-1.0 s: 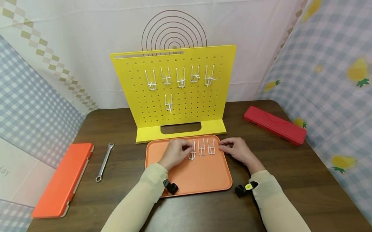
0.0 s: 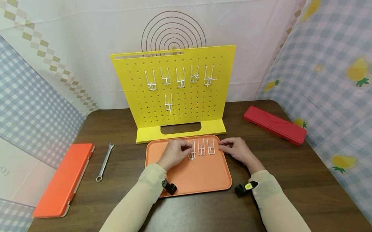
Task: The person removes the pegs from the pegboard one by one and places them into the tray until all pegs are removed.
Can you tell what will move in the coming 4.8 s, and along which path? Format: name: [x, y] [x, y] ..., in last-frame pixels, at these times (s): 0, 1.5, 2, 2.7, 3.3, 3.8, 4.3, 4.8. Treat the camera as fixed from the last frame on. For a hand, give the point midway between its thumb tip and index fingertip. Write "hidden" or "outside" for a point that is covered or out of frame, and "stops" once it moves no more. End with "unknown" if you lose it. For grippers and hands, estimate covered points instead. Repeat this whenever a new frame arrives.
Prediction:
white wire peg hook: [169, 104] [169, 104] [168, 104] [169, 104] [169, 104] [169, 104] [169, 105] [165, 119]
left hand: [195, 148] [171, 108] [172, 108] [173, 108] [174, 108] [174, 107] [173, 109] [168, 123]

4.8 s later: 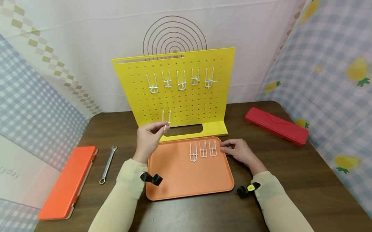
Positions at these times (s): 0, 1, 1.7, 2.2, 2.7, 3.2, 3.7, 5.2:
white wire peg hook: [166, 121] [173, 141] [181, 152] [181, 153] stops
left hand: [169, 125] [175, 138] [183, 145] [184, 146] stops

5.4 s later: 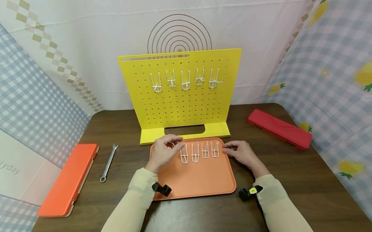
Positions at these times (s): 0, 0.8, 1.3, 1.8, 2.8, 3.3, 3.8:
left hand: [185, 142] [155, 109] [152, 92] [157, 88] stops

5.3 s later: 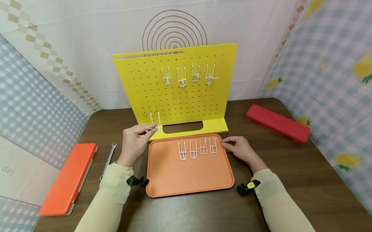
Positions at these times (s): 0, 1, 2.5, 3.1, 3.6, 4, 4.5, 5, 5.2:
white wire peg hook: [156, 124] [165, 144] [172, 153] stops
left hand: [158, 127] [167, 140] [174, 149] [175, 152] [174, 151] [169, 141] [165, 135] [160, 109] [160, 99]

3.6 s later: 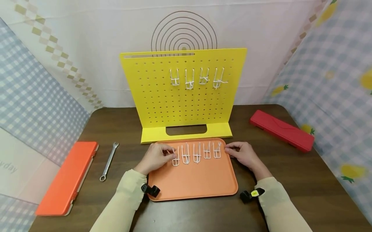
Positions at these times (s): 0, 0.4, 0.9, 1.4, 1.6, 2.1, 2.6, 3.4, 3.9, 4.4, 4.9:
white wire peg hook: [175, 78] [175, 78] [175, 78] [175, 78] [175, 78] [175, 78] [175, 78] [174, 78] [175, 78] [174, 78] [160, 77]
left hand: [178, 153] [173, 144] [170, 137] [167, 111] [167, 100] [174, 87] [180, 83] [181, 82] [181, 82] [179, 82] [167, 82]

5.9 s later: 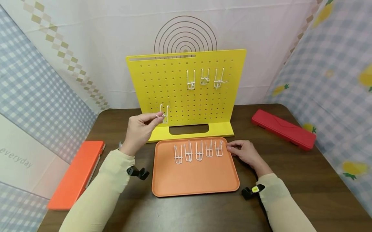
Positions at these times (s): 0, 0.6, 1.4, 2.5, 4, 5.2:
white wire peg hook: [164, 114] [173, 143] [208, 170] [226, 175] stops
left hand: [165, 117] [175, 144] [213, 169] [232, 173] [232, 172] [207, 130]

